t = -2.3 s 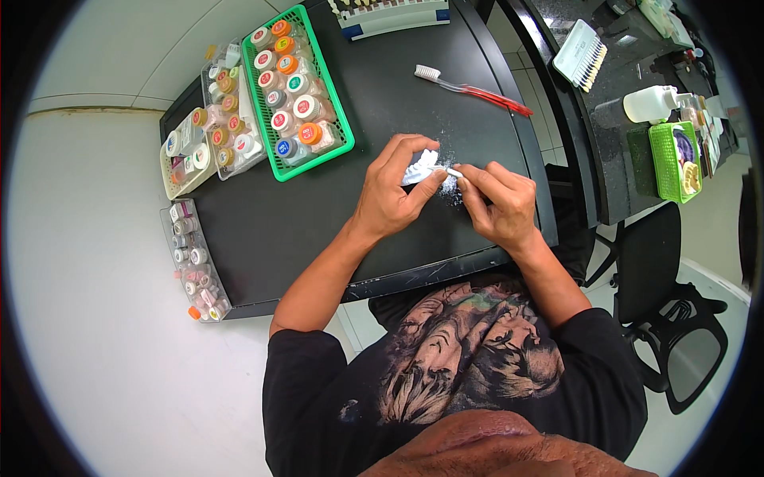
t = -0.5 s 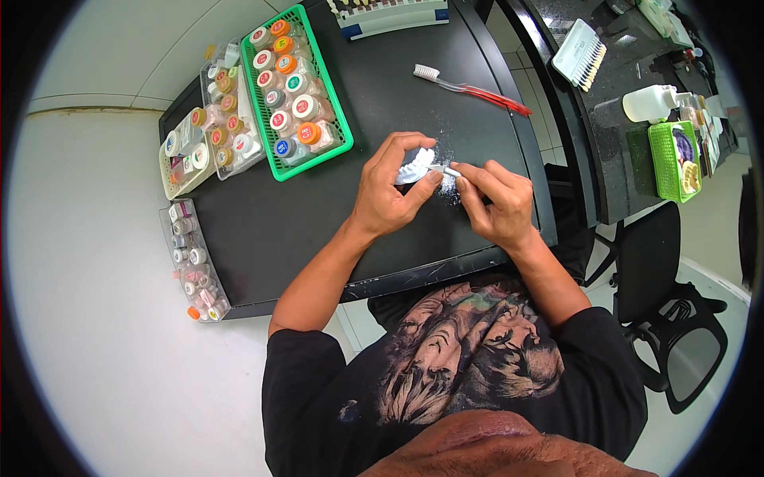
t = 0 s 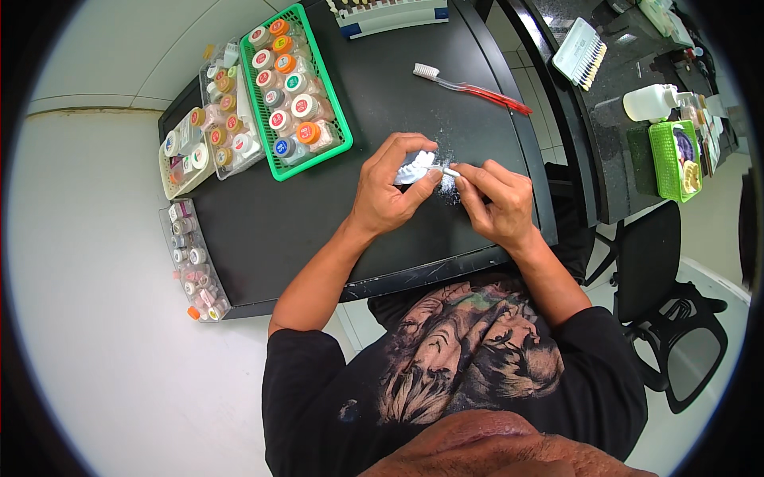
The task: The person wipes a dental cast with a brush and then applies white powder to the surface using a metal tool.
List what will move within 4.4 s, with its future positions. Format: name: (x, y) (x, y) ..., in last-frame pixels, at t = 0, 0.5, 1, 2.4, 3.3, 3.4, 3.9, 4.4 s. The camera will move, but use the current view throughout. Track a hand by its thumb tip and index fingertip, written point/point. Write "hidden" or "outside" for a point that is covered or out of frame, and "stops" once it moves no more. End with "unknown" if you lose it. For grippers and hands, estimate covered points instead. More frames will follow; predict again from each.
pale blue dental cast: (414, 168) (416, 169) (416, 171) (416, 172) (414, 170) (414, 170) (417, 148) (408, 143)
metal carving knife: (451, 172) (452, 174) (452, 174) (452, 175) (452, 173) (452, 171) (460, 152) (481, 146)
left hand: (435, 172)/(431, 145) (436, 174)/(431, 145) (438, 177)/(433, 149) (440, 179)/(433, 151) (439, 176)/(432, 148) (438, 175)/(433, 147) (431, 161)/(425, 122) (418, 156)/(416, 113)
right hand: (458, 180)/(457, 168) (459, 179)/(457, 169) (459, 180)/(458, 172) (459, 181)/(458, 173) (459, 179)/(458, 172) (459, 178)/(458, 170) (474, 162)/(470, 145) (488, 160)/(490, 141)

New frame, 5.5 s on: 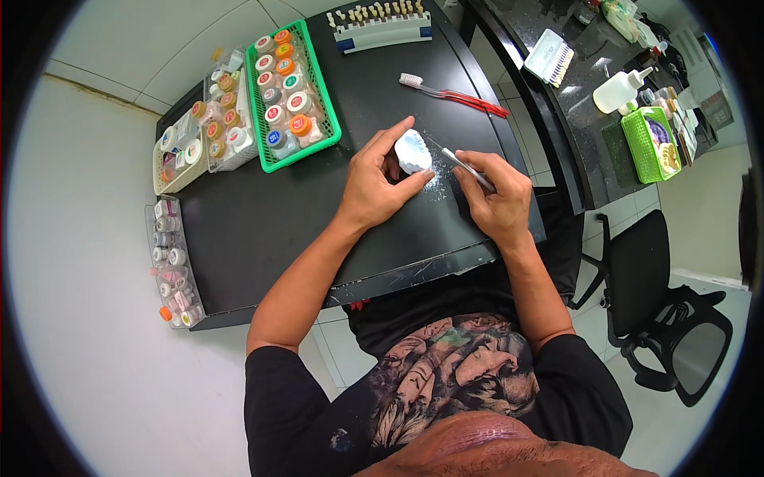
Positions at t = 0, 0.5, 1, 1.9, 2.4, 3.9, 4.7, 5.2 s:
pale blue dental cast: (413, 153) (413, 155) (413, 155) (413, 153) (412, 150) (394, 137) (392, 140) (411, 153)
metal carving knife: (458, 162) (443, 157) (443, 158) (456, 159) stops
left hand: (423, 176)/(408, 120) (423, 178)/(410, 127) (424, 179)/(411, 129) (429, 178)/(412, 126) (428, 175)/(409, 118) (402, 147)/(389, 105) (369, 141)/(406, 112) (379, 132)/(417, 122)

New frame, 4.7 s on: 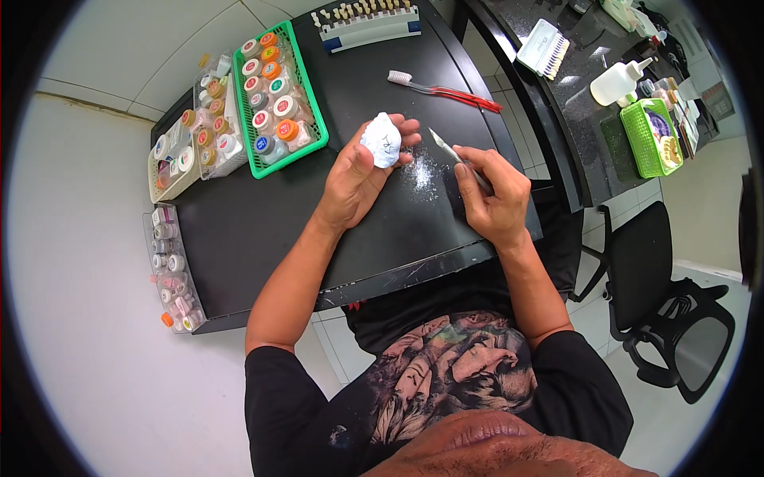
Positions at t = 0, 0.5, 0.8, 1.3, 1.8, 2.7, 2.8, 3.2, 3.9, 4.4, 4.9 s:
pale blue dental cast: (381, 141) (401, 152) (400, 159) (397, 166) stops
metal carving knife: (454, 155) (453, 160) (446, 166) (438, 169) stops
left hand: (356, 144)/(395, 110) (367, 134)/(407, 120) (418, 166)/(416, 139) (420, 169)/(414, 149) (421, 168)/(415, 150) (421, 171)/(416, 158) stops
right hand: (458, 165)/(458, 151) (452, 166)/(453, 148) (449, 172)/(447, 155) (444, 175)/(441, 159) stops

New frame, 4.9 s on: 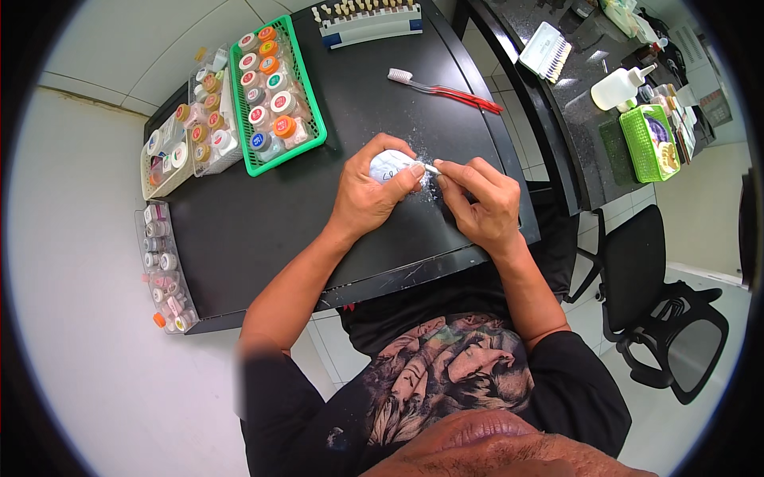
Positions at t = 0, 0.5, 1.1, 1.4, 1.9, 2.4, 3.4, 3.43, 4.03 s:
pale blue dental cast: (390, 167) (389, 166) (389, 166) (389, 165) (389, 167) (405, 157) (383, 148) (383, 148) (390, 140)
metal carving knife: (432, 169) (431, 169) (431, 166) (431, 169) (431, 167) (449, 158) stops
left hand: (419, 168)/(413, 158) (418, 167)/(410, 157) (417, 165)/(409, 154) (419, 168)/(410, 152) (418, 168)/(410, 156) (417, 163)/(407, 136) (405, 154)/(385, 126) (404, 154)/(382, 126) (389, 143)/(374, 112)
right hand: (441, 179)/(439, 163) (439, 178)/(437, 161) (438, 178)/(437, 159) (441, 177)/(439, 163) (440, 177)/(439, 162) (453, 167)/(453, 150) stops

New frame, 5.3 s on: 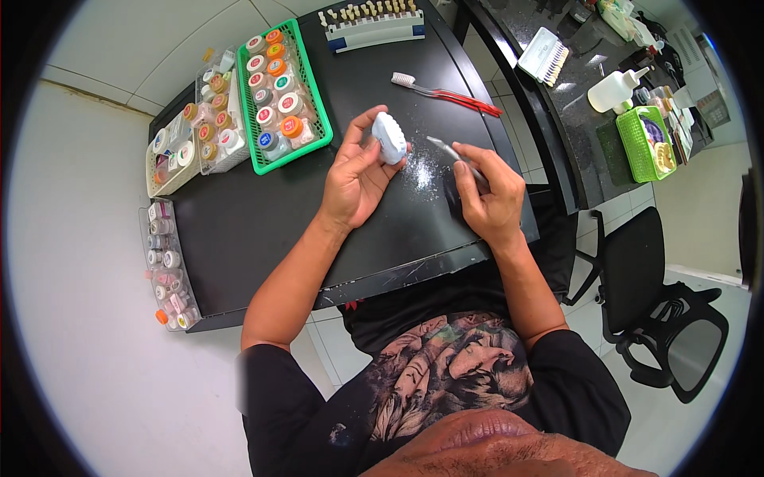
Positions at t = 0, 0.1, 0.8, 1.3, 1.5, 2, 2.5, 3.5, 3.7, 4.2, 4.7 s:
metal carving knife: (454, 154) (467, 142) (458, 85) (429, 96) (416, 112) (427, 117) stops
red-handled toothbrush: (448, 95) (448, 95) (448, 95) (448, 95) (448, 95) (430, 90) (412, 100) (437, 115) (453, 111) (448, 104) (454, 107)
left hand: (371, 139)/(386, 112) (373, 140)/(381, 110) (397, 146)/(383, 126) (394, 146)/(378, 130) (396, 148)/(381, 133) (399, 151)/(384, 137) (397, 149)/(380, 135) (400, 157)/(385, 140) (404, 161)/(390, 142) (404, 158)/(390, 133) (406, 160)/(389, 141)
right hand: (458, 162)/(457, 149) (469, 155)/(469, 144) (448, 91)/(452, 83) (452, 106)/(436, 89) (436, 118)/(422, 104) (450, 95)/(447, 83) (437, 97)/(439, 101) (453, 93)/(465, 105) (461, 91)/(471, 103) (464, 83)/(467, 101) (461, 89)/(465, 106)

